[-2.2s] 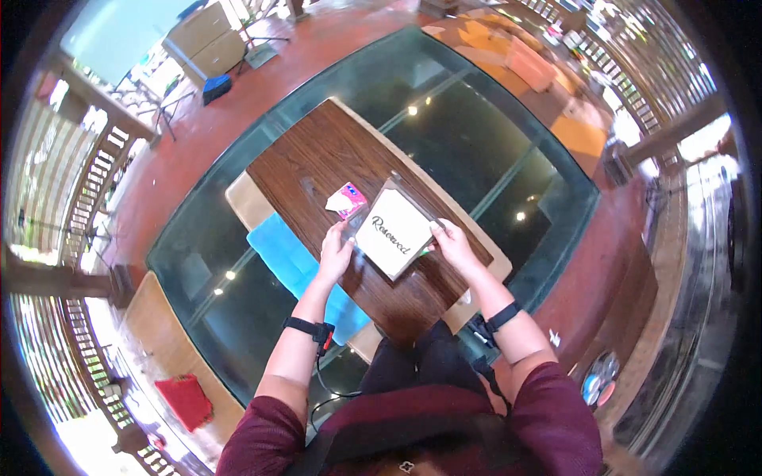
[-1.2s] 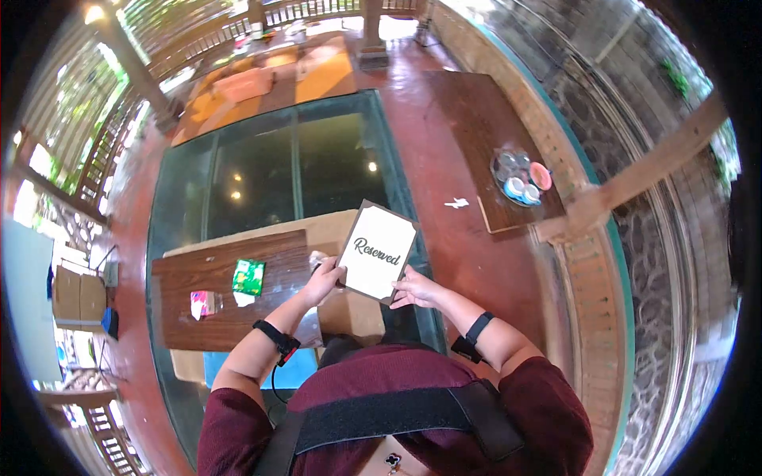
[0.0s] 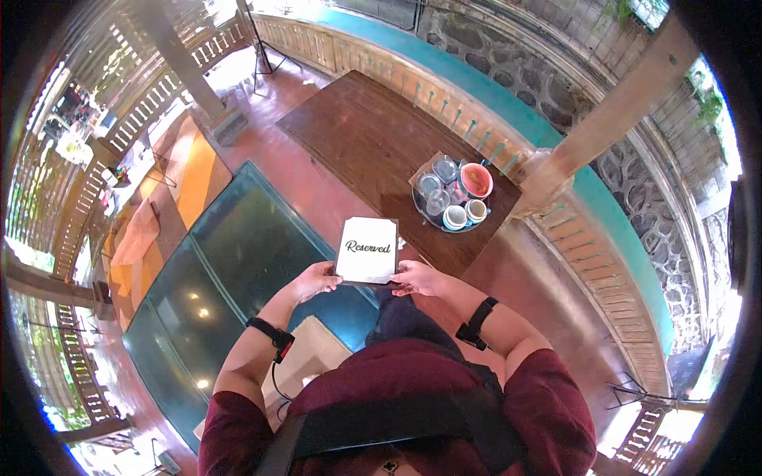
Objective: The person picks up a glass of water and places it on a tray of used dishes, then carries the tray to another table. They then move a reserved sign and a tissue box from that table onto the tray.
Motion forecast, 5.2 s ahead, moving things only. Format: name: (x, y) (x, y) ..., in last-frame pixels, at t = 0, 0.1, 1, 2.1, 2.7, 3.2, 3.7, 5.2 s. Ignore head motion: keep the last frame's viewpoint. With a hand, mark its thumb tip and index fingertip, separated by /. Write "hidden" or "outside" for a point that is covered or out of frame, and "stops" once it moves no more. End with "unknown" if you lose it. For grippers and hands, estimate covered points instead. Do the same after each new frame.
white Reserved sign with dark frame: (368, 250) (369, 222) (392, 160) (396, 163) (403, 159) stops
left hand: (341, 278)/(345, 273) (344, 247)/(347, 243) (368, 170)/(370, 165) (376, 172)/(374, 162) (383, 167)/(381, 158) (384, 165)/(382, 156) (356, 186)/(358, 178) (461, 453)/(460, 450)
right hand: (393, 276)/(390, 274) (391, 250)/(387, 245) (392, 183)/(400, 182) (392, 189)/(401, 187) (395, 185)/(403, 184) (395, 183)/(403, 181) (385, 188)/(383, 186) (379, 421)/(374, 418)

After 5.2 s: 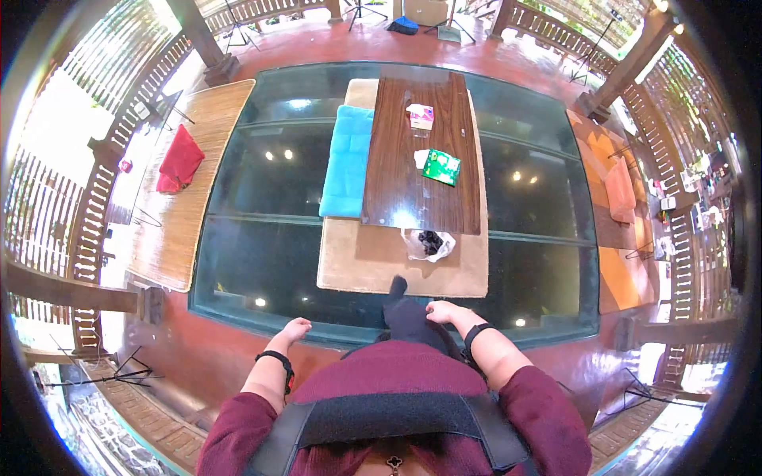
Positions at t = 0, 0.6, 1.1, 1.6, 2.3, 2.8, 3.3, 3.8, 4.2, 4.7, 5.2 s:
pink tissue pack: (421, 117) (421, 117) (421, 117) (421, 117) (407, 125) (426, 207) (479, 303) (549, 325) (573, 368) (587, 417) (596, 446)
left hand: (311, 327)/(310, 325) (343, 204)/(344, 207) (361, 126)/(362, 129) (368, 123)/(370, 124) (400, 104)/(408, 117) (458, 168)/(454, 191) (526, 260)/(515, 286) (588, 309)/(586, 317) (609, 360)/(604, 365) (607, 415)/(605, 411) (609, 444)/(605, 441)
right hand: (428, 318)/(427, 311) (402, 189)/(402, 189) (401, 121)/(406, 120) (404, 118)/(410, 114) (376, 105)/(382, 97) (453, 188)/(465, 194) (491, 320)/(501, 327) (571, 342)/(569, 345) (586, 389)/(582, 386) (596, 428)/(589, 433) (600, 451)/(590, 457)

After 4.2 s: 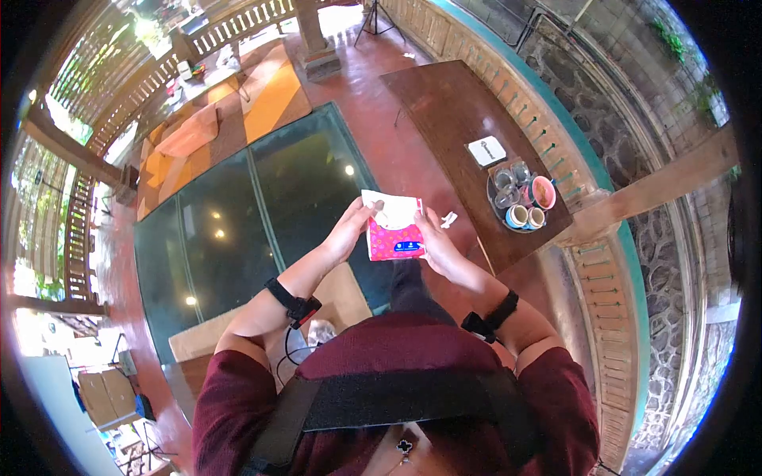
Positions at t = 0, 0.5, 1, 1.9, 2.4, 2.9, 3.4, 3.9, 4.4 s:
pink tissue pack: (395, 230) (441, 139) (463, 83) (517, 131) (513, 142) (514, 141) (514, 141) hidden hidden
left hand: (375, 206)/(380, 198) (434, 115)/(426, 115) (459, 69)/(455, 73) (513, 124)/(511, 123) (507, 136)/(506, 136) (493, 116)/(493, 119) (392, 81)/(394, 84) (265, 134)/(266, 140) (247, 98)/(250, 105)
right hand: (420, 213)/(414, 207) (456, 131)/(459, 124) (470, 78)/(478, 84) (517, 137)/(522, 140) (512, 147)/(519, 151) (502, 144)/(503, 146) (431, 106)/(429, 111) (371, 85)/(360, 89) (300, 46)/(298, 53)

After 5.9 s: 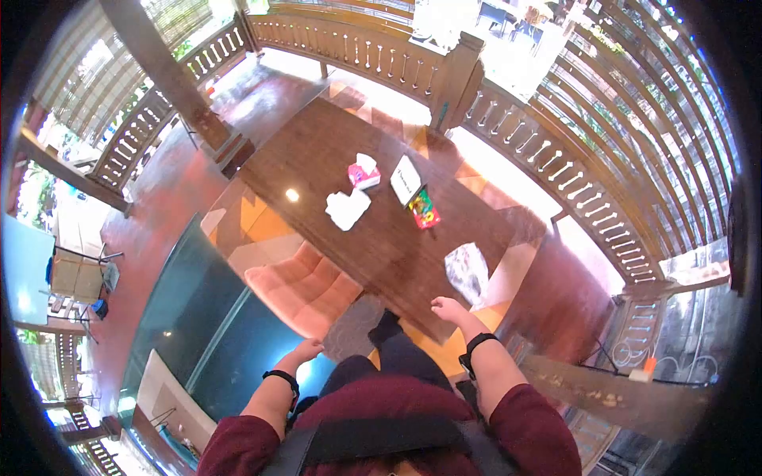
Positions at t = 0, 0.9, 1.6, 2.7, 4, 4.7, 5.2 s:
white Reserved sign with dark frame: (407, 180) (408, 180) (414, 207) (475, 317) outside outside outside
left hand: (324, 347)/(324, 345) (369, 235)/(369, 235) (385, 218)/(386, 213) (482, 298)/(483, 285) outside outside outside
right hand: (433, 308)/(432, 302) (422, 180)/(431, 181) (431, 209)/(432, 205) (481, 346)/(492, 341) outside outside outside

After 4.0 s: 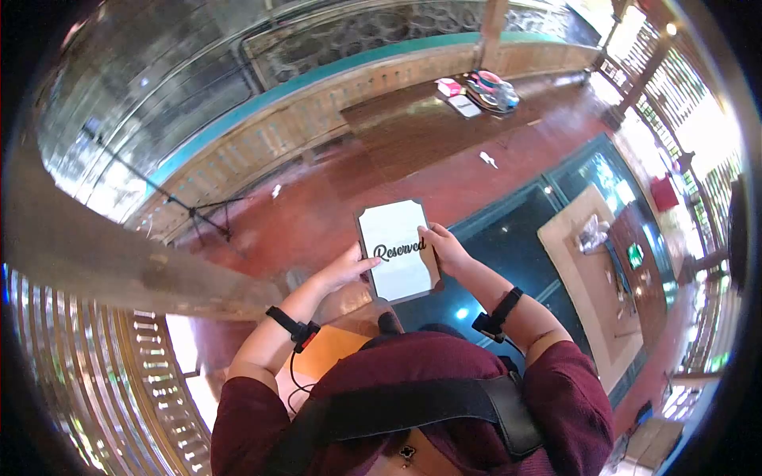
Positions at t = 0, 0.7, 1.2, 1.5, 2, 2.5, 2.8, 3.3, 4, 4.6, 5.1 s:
white Reserved sign with dark frame: (398, 250) (481, 134) (488, 104) (485, 87) (468, 95) (464, 104) (464, 105) (464, 107) (464, 107) hidden hidden
left hand: (379, 258)/(379, 241) (466, 138)/(465, 141) (475, 110)/(473, 114) (474, 95)/(474, 99) (461, 100)/(460, 101) (457, 111)/(451, 112) (458, 114)/(454, 115) (474, 117)/(473, 119) (501, 116)/(499, 118) (549, 215)/(547, 219) (592, 248)/(587, 254)
right hand: (423, 228)/(418, 227) (504, 154)/(498, 150) (512, 119)/(505, 116) (510, 98)/(503, 96) (487, 105)/(485, 104) (481, 110)/(481, 109) (482, 112)/(481, 110) (507, 126)/(501, 126) (511, 228)/(508, 228) (519, 241)/(516, 245) (506, 297)/(500, 296)

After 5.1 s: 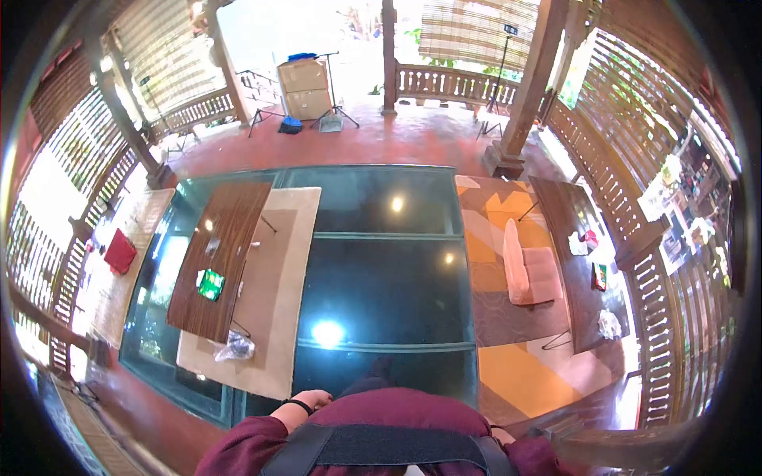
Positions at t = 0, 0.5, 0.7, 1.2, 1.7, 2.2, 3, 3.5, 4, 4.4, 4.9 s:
pink tissue pack: (589, 239) (589, 239) (589, 239) (589, 239) (589, 239) (589, 239) (589, 239) (592, 242) (594, 232) (595, 216) (559, 210)
left hand: (331, 409)/(334, 403) (332, 327)/(326, 329) (373, 311)/(369, 311) (459, 258)/(459, 254) (475, 198)/(471, 200) (505, 207)/(500, 209) (581, 208)/(578, 209) (592, 231)/(590, 231) (595, 224)/(593, 224) (596, 204)/(594, 207) (568, 196)/(568, 204)
right hand: (458, 421)/(455, 420) (460, 398)/(457, 395) (470, 385)/(469, 381) (512, 337)/(509, 339) (532, 271)/(532, 273) (557, 264)/(557, 266) (591, 237)/(590, 240) (591, 238)/(591, 241) (593, 227)/(594, 231) (594, 208)/(597, 216) (553, 194)/(552, 207)

